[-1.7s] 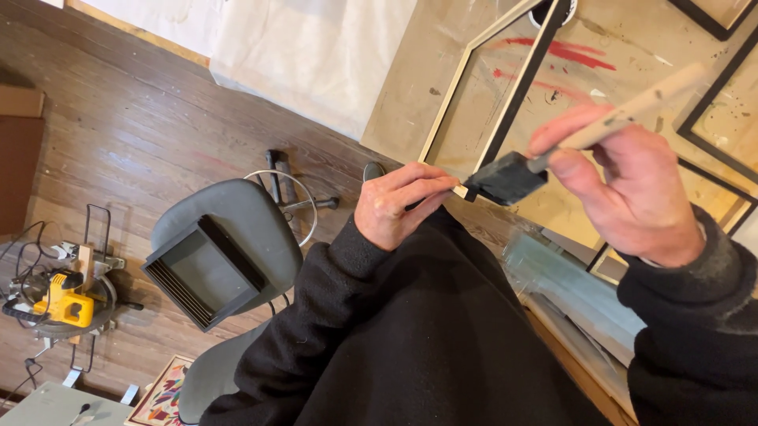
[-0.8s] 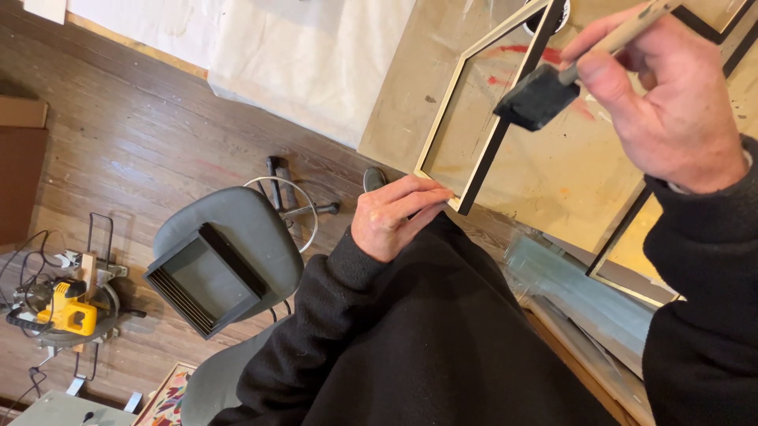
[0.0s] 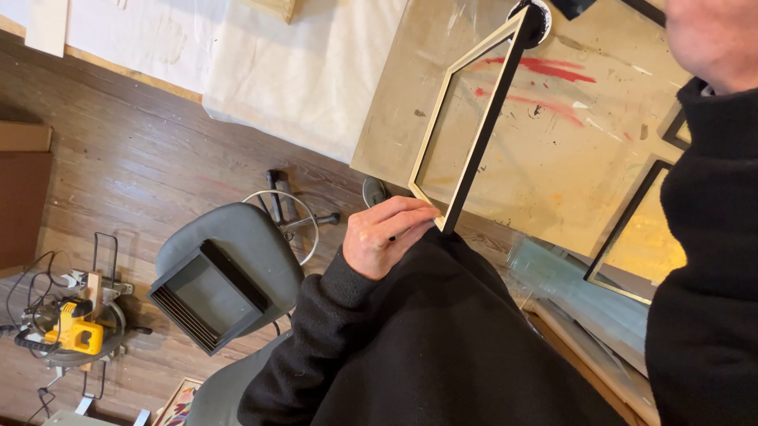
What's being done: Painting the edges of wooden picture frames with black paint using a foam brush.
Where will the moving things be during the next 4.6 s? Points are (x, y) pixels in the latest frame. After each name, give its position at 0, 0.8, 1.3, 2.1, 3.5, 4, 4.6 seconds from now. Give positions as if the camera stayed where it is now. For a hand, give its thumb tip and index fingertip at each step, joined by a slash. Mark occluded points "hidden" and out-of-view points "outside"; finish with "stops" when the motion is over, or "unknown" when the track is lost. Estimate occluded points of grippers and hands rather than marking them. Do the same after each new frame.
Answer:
wooden picture frame with black edges: (469, 122) (468, 124) (472, 125) (436, 172) (425, 152) (416, 152) (412, 157)
black foam brush with wooden handle: (578, 6) (605, 45) (516, 262) (587, 240) (494, 118) (470, 202) (472, 222)
left hand: (428, 224)/(434, 209) (429, 225)/(434, 210) (435, 224)/(441, 210) (442, 175)/(445, 151) (416, 268)/(414, 254) (408, 263)/(406, 250) (404, 260)/(402, 248)
right hand: (618, 16)/(616, 41) (606, 61)/(615, 31) (505, 256)/(497, 239) (553, 263)/(580, 238) (437, 176)/(489, 121) (460, 199)/(462, 184) (464, 238)/(458, 218)

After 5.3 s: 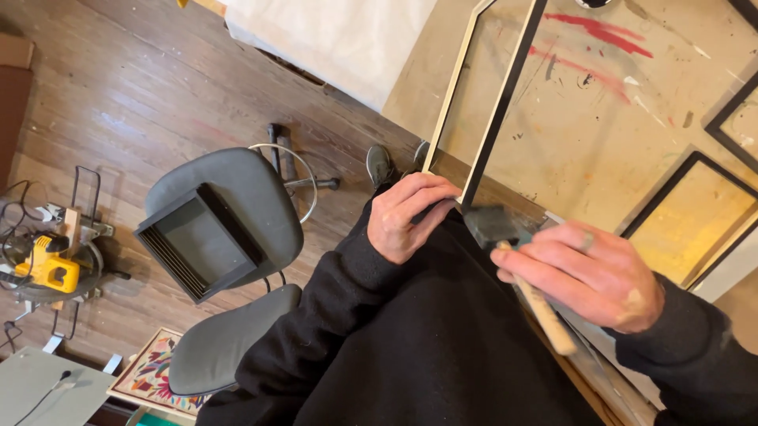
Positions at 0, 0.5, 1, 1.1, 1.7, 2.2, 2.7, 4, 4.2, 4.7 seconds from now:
wooden picture frame with black edges: (483, 92) (485, 95) (481, 94) (484, 95) (482, 88) (485, 78) (492, 77) (488, 77) (492, 80) (493, 83)
black foam brush with wooden handle: (516, 275) (536, 248) (511, 279) (531, 286) (539, 152) (607, 42) (634, 3) outside (612, 20) outside
right hand: (515, 267)/(507, 240) (519, 260)/(514, 232) (513, 283)/(501, 251) (527, 284)/(516, 252) (533, 161)/(519, 157) (606, 30)/(589, 36) outside outside (604, 16)/(602, 17) outside

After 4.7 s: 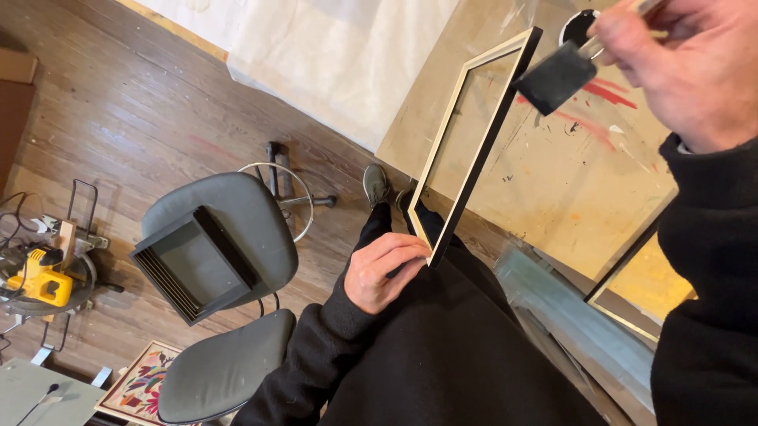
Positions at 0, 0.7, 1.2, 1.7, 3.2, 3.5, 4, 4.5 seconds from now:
wooden picture frame with black edges: (471, 142) (471, 145) (473, 148) (473, 149) (375, 184) (341, 174) (258, 92) outside
black foam brush with wooden handle: (616, 33) (614, 8) (621, 70) (532, 185) (516, 249) (480, 217) (524, 113) outside
left hand: (422, 261)/(425, 250) (423, 263)/(425, 251) (427, 266)/(429, 254) (425, 265)/(428, 254) (359, 160)/(349, 125) (283, 115)/(271, 83) outside (383, 136)/(353, 107)
right hand: (626, 9)/(616, 35) outside/(620, 20) (610, 76)/(626, 63) (509, 187)/(527, 172) (421, 287)/(521, 252) (406, 260)/(472, 223) (380, 193)/(522, 113) unknown

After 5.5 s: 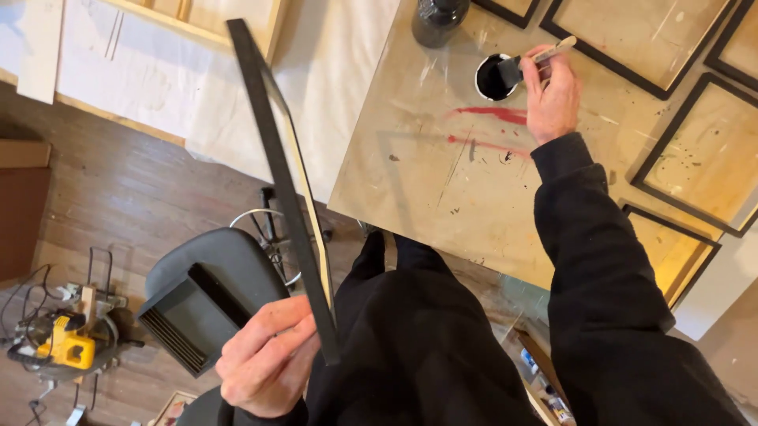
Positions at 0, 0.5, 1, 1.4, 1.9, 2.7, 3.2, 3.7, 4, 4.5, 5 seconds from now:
wooden picture frame with black edges: (290, 195) (304, 197) (323, 216) (299, 235) (299, 243) (289, 249) (301, 261) (313, 276) stops
black foam brush with wooden handle: (535, 58) (557, 61) (592, 162) (390, 323) (367, 326) (356, 350) (350, 250) (429, 89) (427, 54) (428, 81) (450, 173)
left hand: (324, 320)/(310, 310) (332, 315)/(319, 304) (337, 331)/(328, 326) (321, 351)/(309, 348) (318, 357)/(305, 355) (309, 365)/(297, 361) (315, 381)/(304, 377) (317, 398)/(307, 397) (317, 405)/(306, 404) stops
right hand: (527, 58)/(534, 55) (563, 53)/(555, 62) (623, 145)/(601, 143) (387, 347)/(371, 312) (368, 367)/(355, 324) (353, 372)/(340, 335) (342, 282)/(346, 217) (439, 82)/(444, 91) (488, 51)/(482, 71) (441, 65)/(438, 82) (405, 183)/(397, 150)

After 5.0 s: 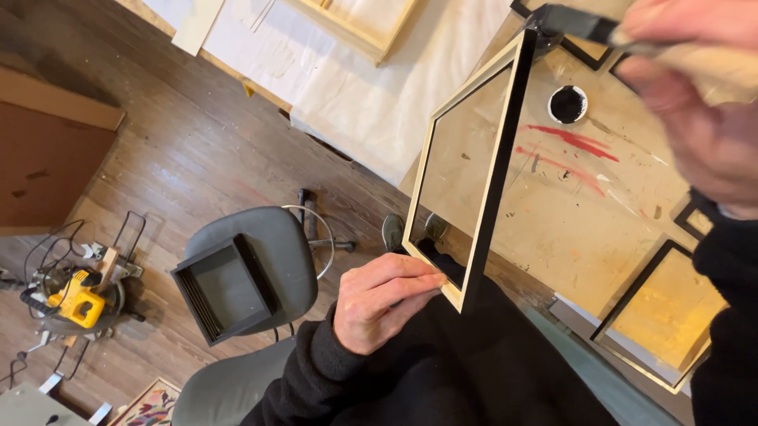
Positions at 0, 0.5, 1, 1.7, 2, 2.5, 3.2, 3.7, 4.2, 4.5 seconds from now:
wooden picture frame with black edges: (468, 172) (448, 145) (418, 95) (406, 93) (422, 106) (418, 116) (457, 146) (455, 153) (458, 170) (456, 167)
black foam brush with wooden handle: (663, 50) (562, 262) (528, 202) (498, 147) (519, 146) (547, 144) (578, 108) (566, 66) (571, 15) (599, 12)
left hand: (436, 290)/(437, 278) (429, 271)/(431, 255) (421, 217)/(421, 195) (400, 77)/(392, 53) (414, 88)/(409, 60) (432, 133)/(424, 92) (461, 175)/(466, 132) (463, 185)/(469, 143) (462, 204)/(470, 158) (458, 207)/(466, 159)
right hand: (617, 63)/(622, 36) (542, 247)/(529, 227) unknown

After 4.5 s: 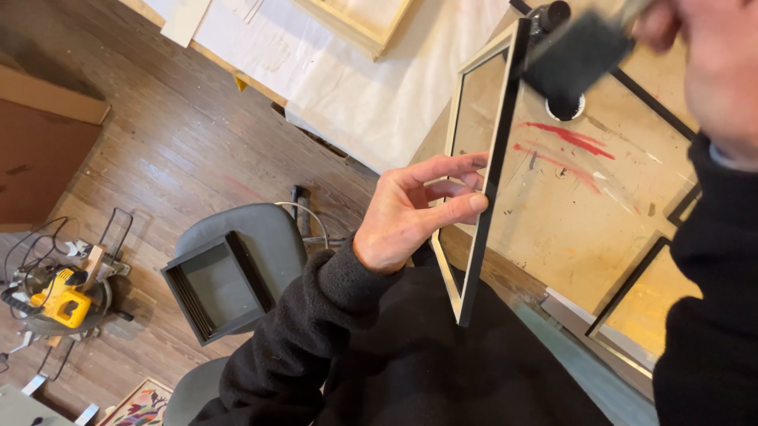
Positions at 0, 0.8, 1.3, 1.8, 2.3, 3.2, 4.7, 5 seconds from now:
wooden picture frame with black edges: (477, 166) (472, 168) (471, 147) (460, 140) (457, 145) (453, 140) (435, 144) (435, 148)
black foam brush with wooden handle: (634, 12) (592, 87) (560, 145) (532, 240) (521, 305) (626, 339) (563, 357) (556, 310)
left hand: (478, 206)/(487, 158) (475, 206)/(485, 159) (483, 177)/(493, 129) (444, 122)/(481, 118) (432, 112)/(475, 111) (425, 94)/(469, 91) (399, 88)/(449, 82) (399, 90)/(447, 84)

